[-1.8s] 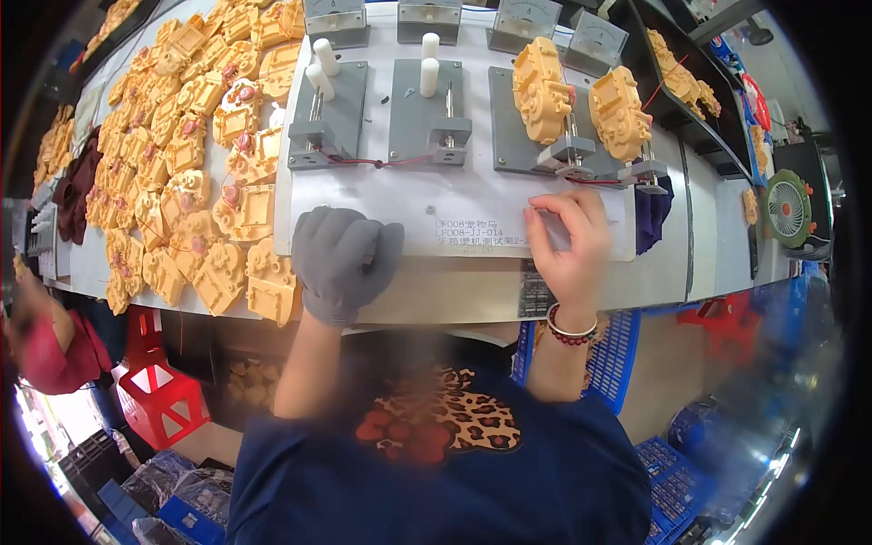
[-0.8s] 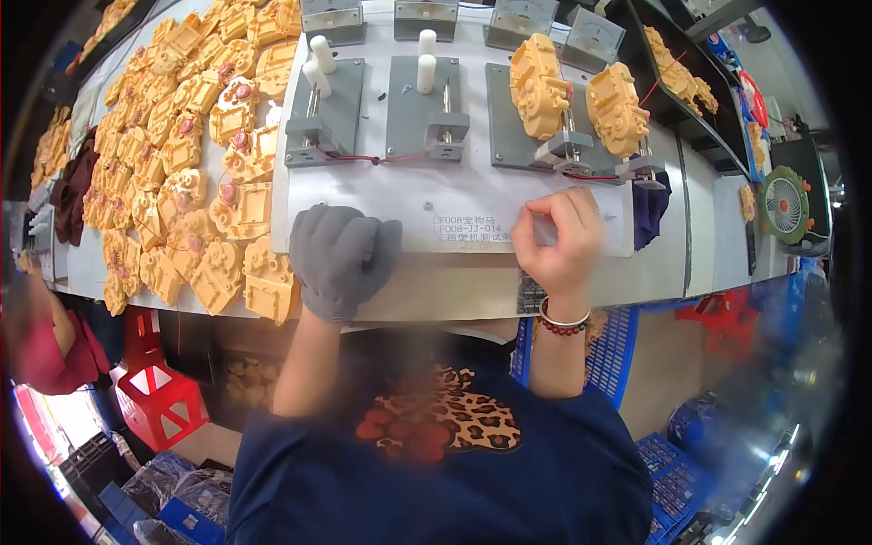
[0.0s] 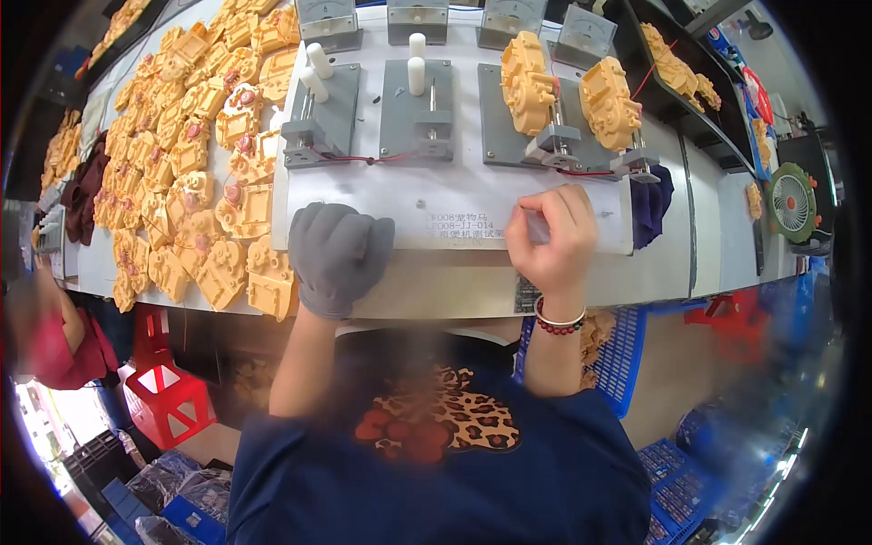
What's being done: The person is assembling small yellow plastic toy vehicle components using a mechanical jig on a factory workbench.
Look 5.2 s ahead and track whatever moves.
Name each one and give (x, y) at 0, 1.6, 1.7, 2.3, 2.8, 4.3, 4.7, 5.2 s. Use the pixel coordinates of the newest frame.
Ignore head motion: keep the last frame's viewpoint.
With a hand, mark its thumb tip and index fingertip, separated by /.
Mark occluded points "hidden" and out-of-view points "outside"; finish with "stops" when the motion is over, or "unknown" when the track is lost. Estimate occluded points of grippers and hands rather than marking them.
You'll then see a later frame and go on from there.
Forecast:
yellow plastic toy gearbox: (609, 104) (609, 104) (609, 104) (609, 104) (609, 104) (609, 104) (609, 104) (399, 280)
left hand: (370, 219)/(365, 234) (251, 385)/(255, 376) (258, 393)/(262, 376) (408, 197)/(407, 189) (408, 202)/(407, 194) (407, 201)/(406, 195) (597, 166)/(611, 137) (658, 77)/(645, 57)
right hand: (522, 214)/(531, 211) (634, 219)/(643, 207) (614, 213)/(623, 201) (595, 216)/(608, 217) (609, 223)/(617, 213) (604, 221)/(610, 221) (617, 186)/(664, 163) (632, 199)/(648, 173)

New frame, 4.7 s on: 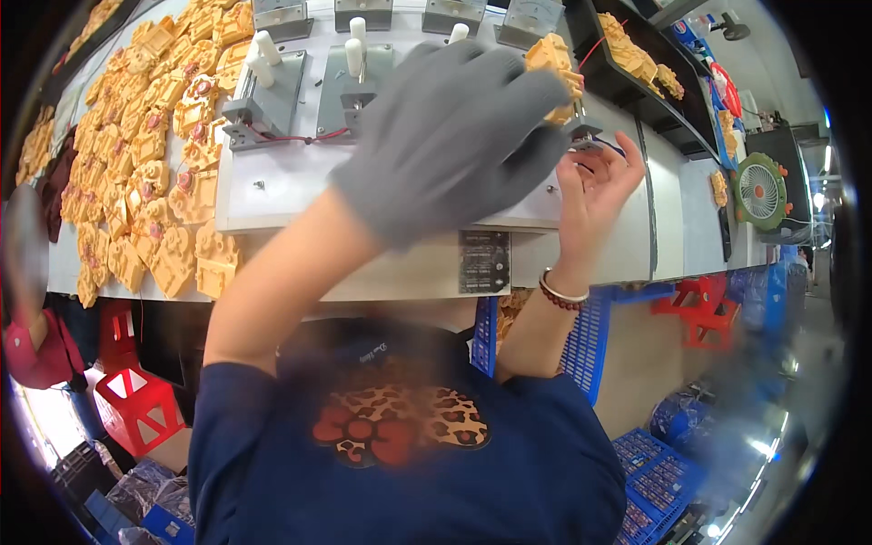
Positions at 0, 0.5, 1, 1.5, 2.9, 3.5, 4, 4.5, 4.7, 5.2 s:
yellow plastic toy gearbox: (555, 71) (341, 256) (243, 368) hidden hidden hidden hidden hidden hidden hidden
yellow plastic toy gearbox: (215, 262) (215, 262) (215, 262) (215, 262) (204, 51) (247, 18) (263, 78) (270, 69) stops
yellow plastic toy gearbox: (173, 260) (173, 260) (173, 260) (173, 260) (173, 260) (173, 260) (173, 260) (173, 260) (173, 260) (210, 274)
left hand: (530, 130)/(543, 99) (600, 45)/(588, 29) (222, 356)/(231, 361) (235, 363)/(245, 352) (167, 12)/(193, 2) outside (239, 30)/(268, 43) (145, 234)/(119, 216) (211, 275)/(172, 255) (219, 291)/(194, 277)
right hand: (562, 160)/(613, 137) (580, 174)/(596, 146) (627, 161)/(642, 144) (627, 164)/(634, 150) (237, 217)/(241, 152) (249, 204)/(240, 153) (251, 208)/(239, 152) (378, 203)/(411, 128) (394, 195)/(416, 132) (372, 165)/(390, 100)

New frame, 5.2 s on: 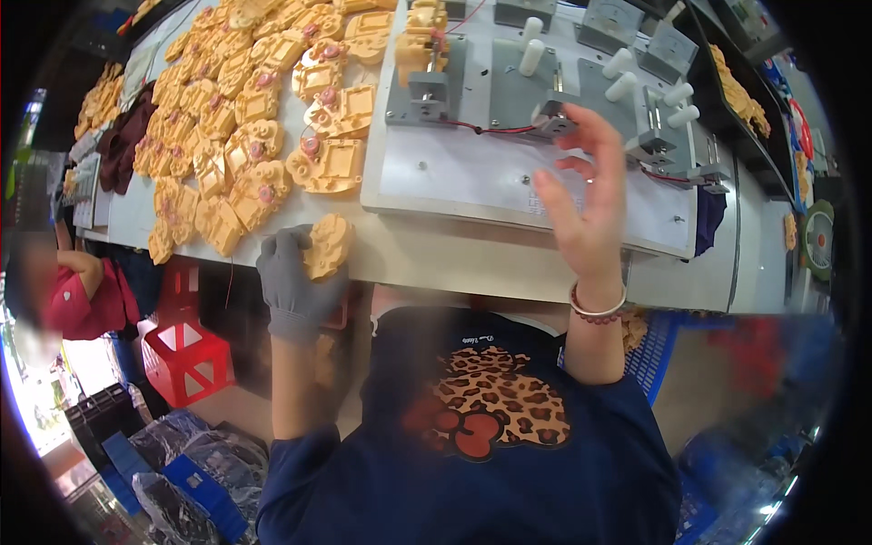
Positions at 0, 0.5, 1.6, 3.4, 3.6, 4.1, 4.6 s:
yellow plastic toy gearbox: (327, 247) outside (534, 60) stops
yellow plastic toy gearbox: (327, 163) (327, 163) (327, 163) (509, 75) (558, 81) (629, 97) (648, 92)
left hand: (329, 265)/(305, 247) outside outside (434, 71)/outside outside (685, 89)/(651, 68) (631, 104)/(652, 62)
right hand: (549, 171)/(577, 113) (537, 197)/(547, 145) (546, 204)/(573, 132) (621, 195)/(641, 161) (620, 194)/(637, 156) (618, 201)/(643, 157) (626, 201)/(650, 161)

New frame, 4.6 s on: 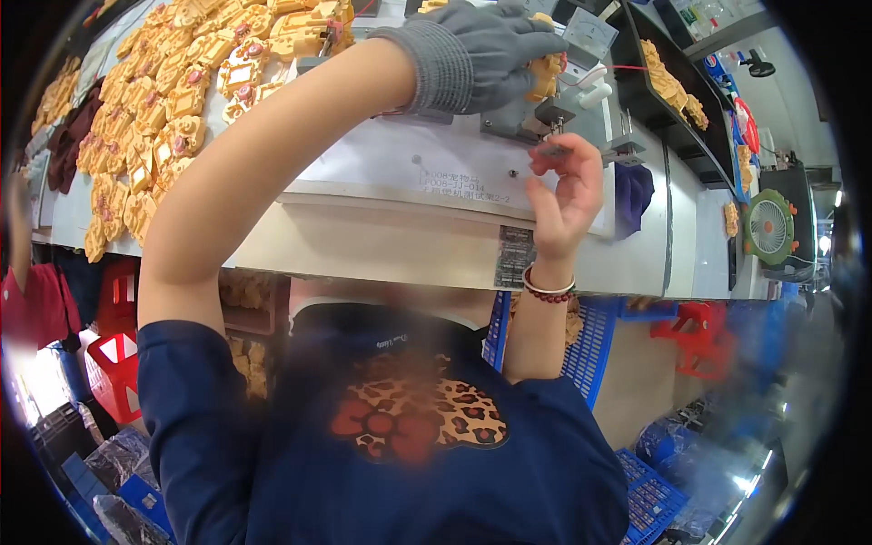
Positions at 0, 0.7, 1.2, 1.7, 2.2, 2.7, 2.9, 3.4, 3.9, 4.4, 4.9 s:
yellow plastic toy gearbox: hidden (191, 177) (195, 190) (178, 217) (232, 219) (647, 86) (627, 84) (603, 94) stops
left hand: (525, 78)/(551, 37) (184, 127)/(194, 87) (235, 212)/(190, 186) (133, 244)/(168, 189) (146, 215)/(187, 160) (643, 78)/(677, 65) (610, 78)/(630, 76) (619, 116)/(681, 85) (310, 166)/(313, 157) (306, 154)/(301, 145) (422, 165)/(416, 146)
right hand: (528, 177)/(551, 136) (540, 172)/(604, 127) (553, 176)/(588, 134) (635, 195)/(661, 179) (617, 193)/(639, 169) (595, 185)/(622, 168) (594, 190)/(620, 171) (604, 185)/(651, 175) (595, 204)/(603, 195) (591, 201)/(597, 196) (513, 181)/(528, 171)

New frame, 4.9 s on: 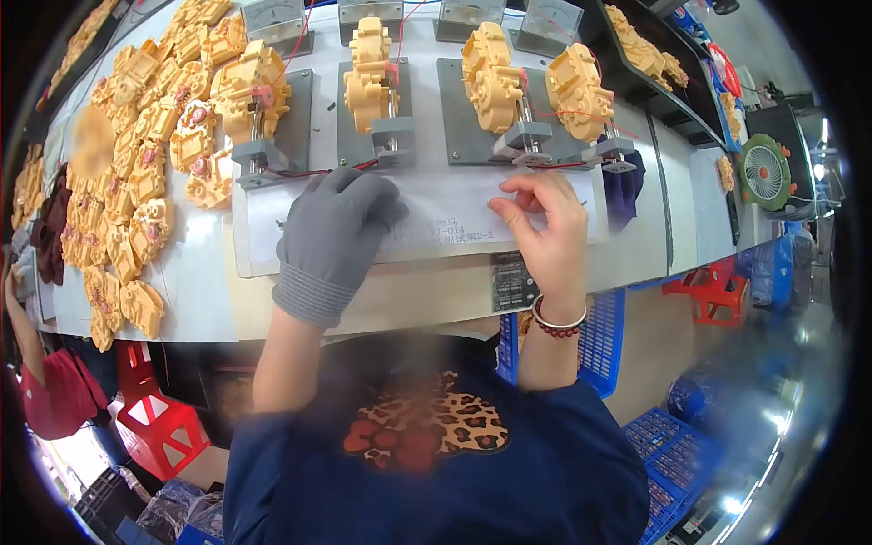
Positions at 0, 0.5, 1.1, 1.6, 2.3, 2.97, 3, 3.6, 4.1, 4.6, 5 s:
left hand: (394, 210)/(384, 190) (293, 206)/(282, 194) (312, 204)/(299, 197) (322, 197)/(307, 194) (315, 198)/(302, 196) (263, 220)/(259, 224) (262, 220)/(259, 222) (382, 203)/(371, 212) (310, 235)/(304, 238) (279, 228)/(274, 218) (278, 228)/(274, 219)
right hand: (495, 203)/(509, 189) (608, 198)/(618, 191) (595, 184)/(608, 161) (582, 153)/(607, 128) (633, 182)/(669, 174) (565, 208)/(573, 217) (564, 209)/(574, 218) (487, 196)/(502, 202) (535, 233)/(538, 236) (442, 266)/(444, 267) (476, 231)/(480, 226)

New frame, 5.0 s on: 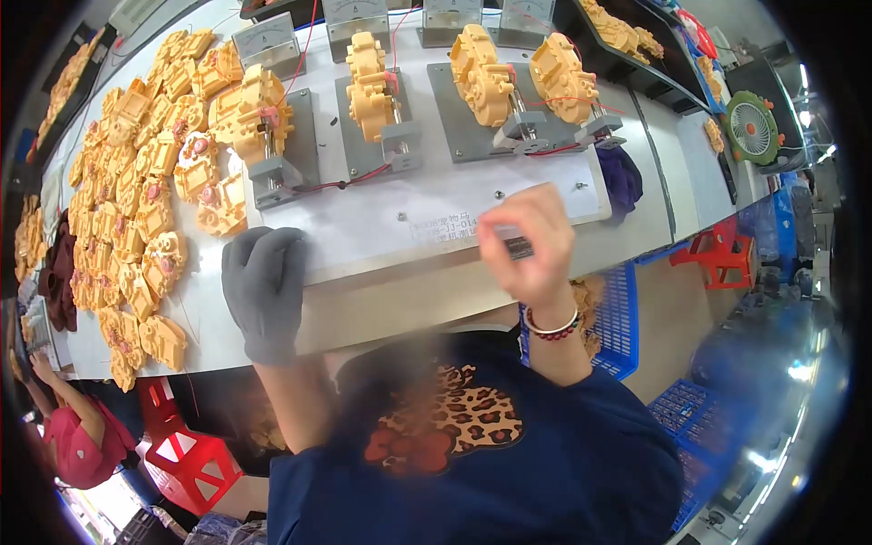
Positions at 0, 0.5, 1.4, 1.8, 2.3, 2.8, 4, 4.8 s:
yellow plastic toy gearbox: (252, 114) (252, 114) (252, 114) (252, 114) (252, 114) (252, 114) (241, 75) hidden
left hand: (295, 246)/(290, 238) (301, 235)/(296, 227) (297, 231)/(288, 232) (294, 242)/(289, 240) (283, 250)/(283, 231) (293, 251)/(290, 231) (240, 63)/(234, 66) (143, 187)/(161, 130)
right hand: (487, 224)/(491, 219) (533, 189)/(533, 180) (477, 247)/(479, 247) (317, 244)/(325, 241) (318, 251)/(318, 238) (286, 252)/(285, 180) (302, 290)/(267, 218) (376, 292)/(362, 230)

